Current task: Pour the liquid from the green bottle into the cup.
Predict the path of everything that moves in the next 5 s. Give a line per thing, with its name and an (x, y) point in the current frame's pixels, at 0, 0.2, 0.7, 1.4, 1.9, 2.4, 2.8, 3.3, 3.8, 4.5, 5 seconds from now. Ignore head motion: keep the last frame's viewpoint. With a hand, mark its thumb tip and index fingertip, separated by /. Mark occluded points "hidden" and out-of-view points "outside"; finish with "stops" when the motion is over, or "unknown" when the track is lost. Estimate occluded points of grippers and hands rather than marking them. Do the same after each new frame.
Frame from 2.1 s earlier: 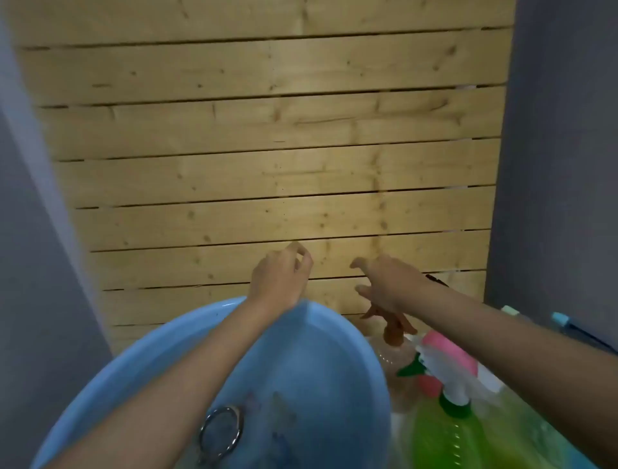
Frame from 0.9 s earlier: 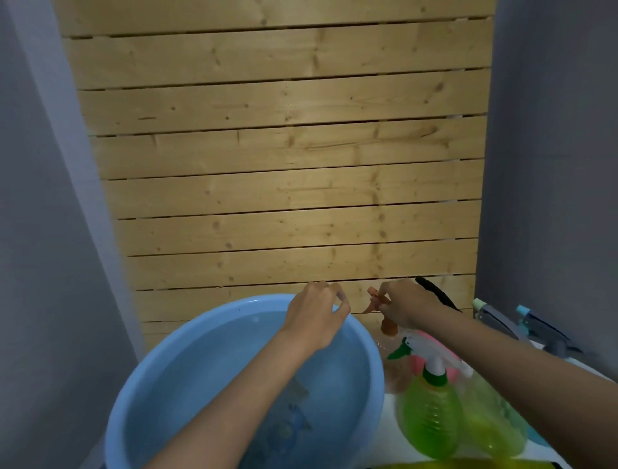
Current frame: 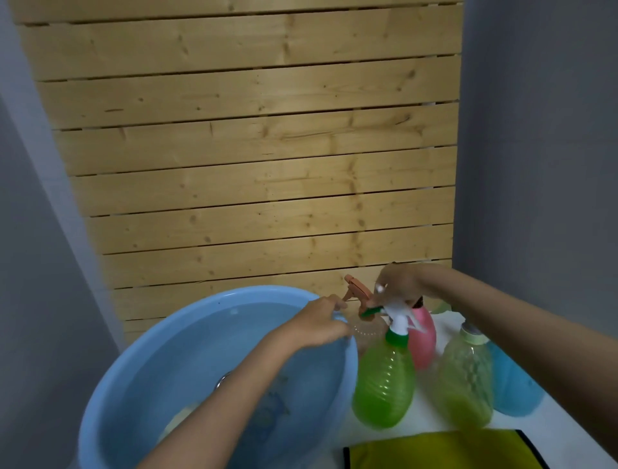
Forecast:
green ribbed plastic bottle: (384, 383) (409, 358) (346, 315) (273, 343) (285, 352) (302, 349) (303, 354) (300, 354) (296, 352) (305, 357) (285, 350)
white and green spray head with tube: (396, 312) (395, 281) (365, 251) (358, 363) (358, 371) (368, 353) (374, 351) (375, 356) (368, 374) (373, 374) (426, 383)
left hand: (352, 331)/(348, 305) (402, 348)/(377, 316) (373, 342)/(340, 291) (256, 402)/(282, 319) (268, 415)/(290, 321) (282, 397)/(301, 322) (284, 401)/(299, 320) (284, 403)/(295, 323) (278, 404)/(292, 324) (286, 405)/(302, 329) (285, 394)/(280, 323)
right hand: (366, 303)/(383, 310) (355, 271)/(380, 279) (342, 221)/(352, 254) (350, 357)/(337, 344) (350, 382)/(354, 338) (369, 354)/(374, 375) (364, 378)/(389, 325) (408, 356)/(385, 355) (374, 374)/(368, 360) (378, 386)/(369, 357) (415, 386)/(416, 378)

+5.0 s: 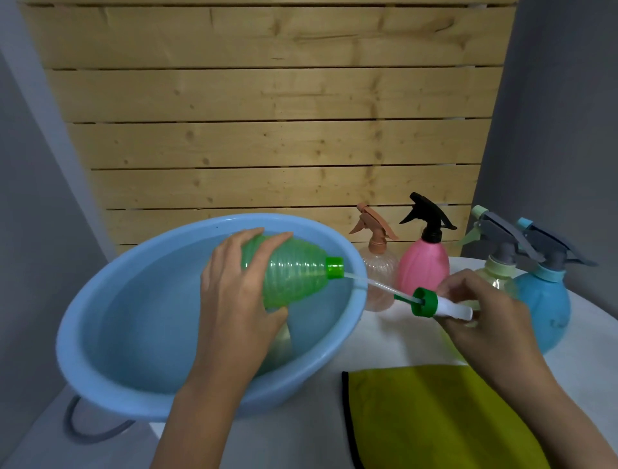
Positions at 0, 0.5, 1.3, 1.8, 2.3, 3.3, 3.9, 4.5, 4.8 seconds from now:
green ribbed plastic bottle: (287, 271) (275, 267) (274, 262) (276, 263) (259, 259) (192, 274) stops
white and green spray head with tube: (446, 308) (496, 350) (475, 417) (479, 411) (485, 403) hidden hidden hidden hidden
cream mug with metal ring handle: (274, 348) (274, 348) (274, 348) (274, 348) (274, 348) (276, 329) (273, 307) (254, 269) (254, 278)
left hand: (285, 311)/(284, 232) (279, 305)/(264, 233) (287, 296)/(262, 227) (290, 297)/(265, 229) (280, 285)/(239, 239) (207, 304)/(189, 241) (211, 299)/(180, 242) (210, 300)/(183, 247) (212, 303)/(185, 250)
right hand: (429, 314)/(434, 304) (491, 364)/(480, 351) (457, 431)/(447, 375) (370, 341)/(370, 276) (274, 325)/(277, 264) (287, 362)/(242, 295) (278, 334)/(260, 285) (247, 304)/(256, 247) (236, 317)/(259, 255)

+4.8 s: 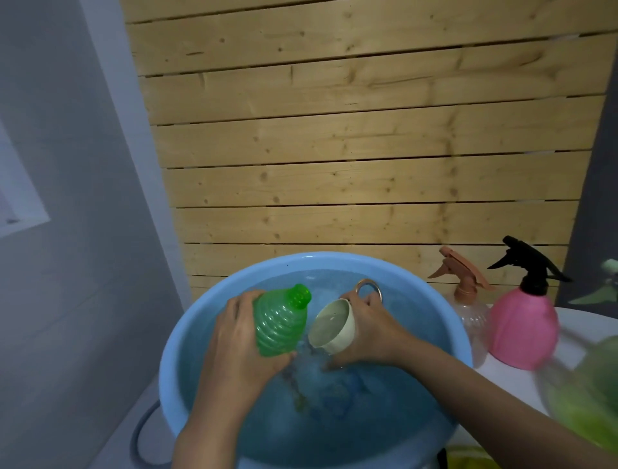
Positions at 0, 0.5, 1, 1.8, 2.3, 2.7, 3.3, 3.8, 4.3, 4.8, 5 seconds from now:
green ribbed plastic bottle: (278, 321) (278, 321) (275, 319) (276, 321) (276, 327) (280, 334) (281, 337) stops
cream mug with metal ring handle: (334, 327) (325, 327) (316, 321) (333, 327) (340, 306) (343, 292) (342, 292) (341, 291) stops
left hand: (295, 353)/(270, 296) (294, 354)/(270, 296) (291, 352)/(265, 296) (292, 353)/(266, 299) (297, 354)/(269, 305) (295, 366)/(270, 312) (294, 371)/(271, 318) stops
right hand: (318, 370)/(335, 299) (352, 316)/(350, 300) (341, 323)/(354, 333) (349, 298)/(384, 305) (360, 276)/(385, 296) (367, 261)/(397, 287) (361, 263)/(389, 290) (358, 266)/(391, 292) (356, 270)/(390, 293) (351, 271)/(383, 294) (349, 275)/(382, 296)

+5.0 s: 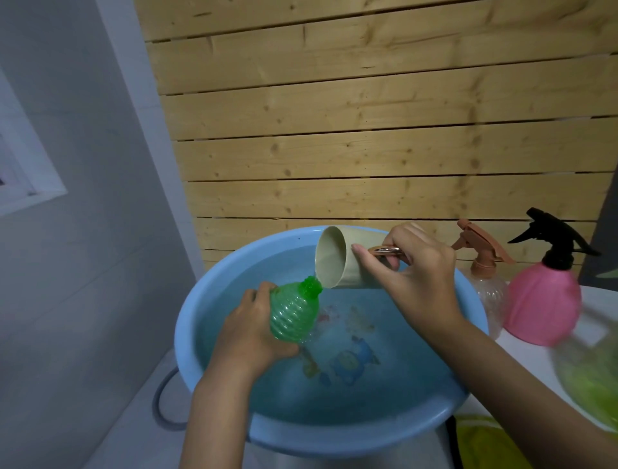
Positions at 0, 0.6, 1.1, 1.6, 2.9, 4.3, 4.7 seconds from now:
cream mug with metal ring handle: (350, 257) (347, 253) (346, 252) (342, 249) (360, 270) (359, 285) (370, 274)
right hand: (363, 244)/(396, 265) (360, 243)/(393, 266) (353, 246)/(387, 269) (345, 249)/(372, 270) (368, 271)/(376, 277) (381, 251)/(404, 265) (398, 239)/(437, 263)

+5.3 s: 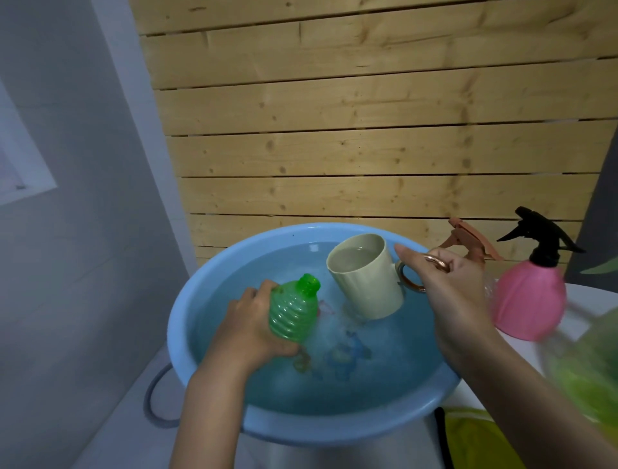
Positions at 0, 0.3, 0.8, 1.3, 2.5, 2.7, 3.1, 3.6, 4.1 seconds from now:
cream mug with metal ring handle: (366, 276) (366, 273) (360, 276) (360, 276) (359, 271) (359, 270) (358, 268) (359, 264) (357, 263)
right hand: (398, 243)/(427, 272) (392, 241)/(424, 273) (380, 246)/(418, 279) (378, 247)/(418, 279) (374, 255)/(413, 279) (371, 255)/(411, 280) (369, 256)/(407, 281) (370, 256)/(407, 282) (367, 257)/(401, 284)

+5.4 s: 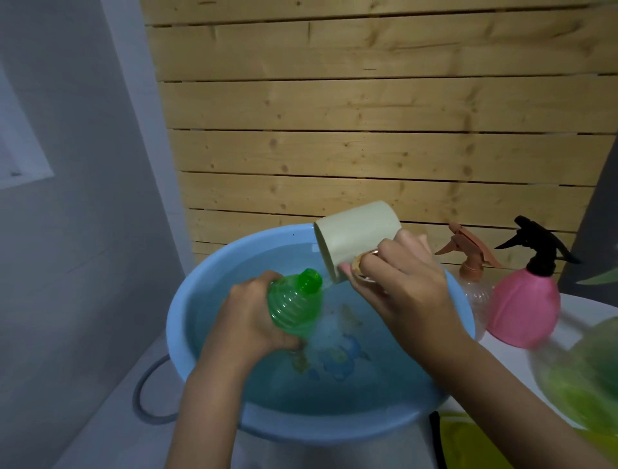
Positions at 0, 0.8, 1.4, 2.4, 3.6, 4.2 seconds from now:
green ribbed plastic bottle: (294, 305) (272, 264) (272, 272) (275, 282) (281, 294) (282, 296)
cream mug with metal ring handle: (355, 238) (339, 268) (347, 287) (338, 237) stops
left hand: (305, 342)/(289, 286) (310, 285)/(267, 250) (308, 292)/(269, 263) (308, 304)/(273, 266) (307, 321)/(276, 286) (306, 329)/(278, 288)
right hand: (352, 253)/(376, 276) (351, 269)/(363, 271) (364, 261)/(389, 262) (367, 213)/(400, 226) (365, 209)/(396, 227) (359, 209)/(393, 229)

